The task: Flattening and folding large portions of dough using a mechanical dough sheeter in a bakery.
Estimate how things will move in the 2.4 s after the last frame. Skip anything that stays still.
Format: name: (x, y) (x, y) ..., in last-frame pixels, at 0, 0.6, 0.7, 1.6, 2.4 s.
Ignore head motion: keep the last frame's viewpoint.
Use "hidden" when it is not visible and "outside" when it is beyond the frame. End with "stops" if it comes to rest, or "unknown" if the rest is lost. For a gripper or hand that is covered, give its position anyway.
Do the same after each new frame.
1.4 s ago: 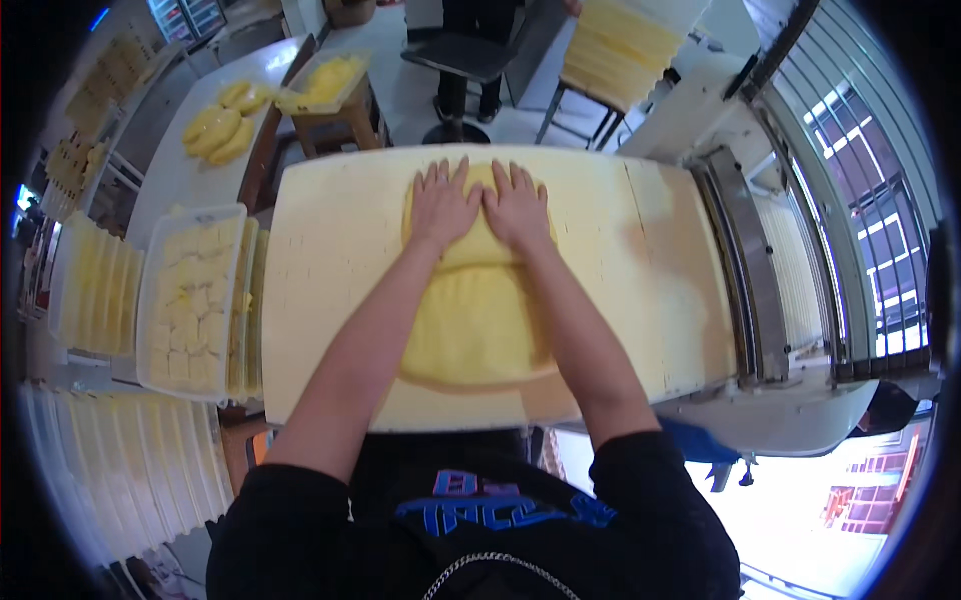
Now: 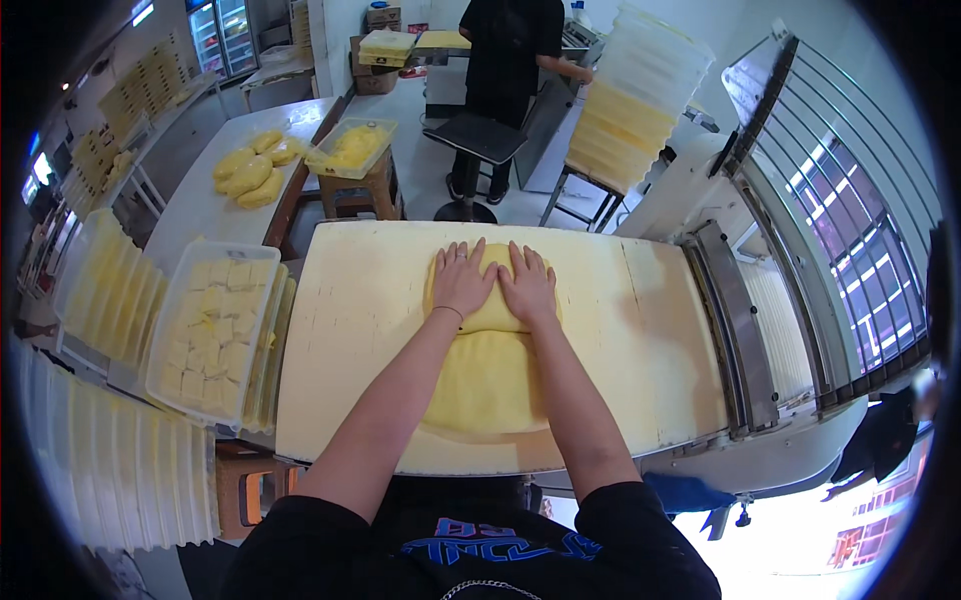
metal wire safety guard: (845, 214) (845, 214) (845, 214) hidden (811, 204)

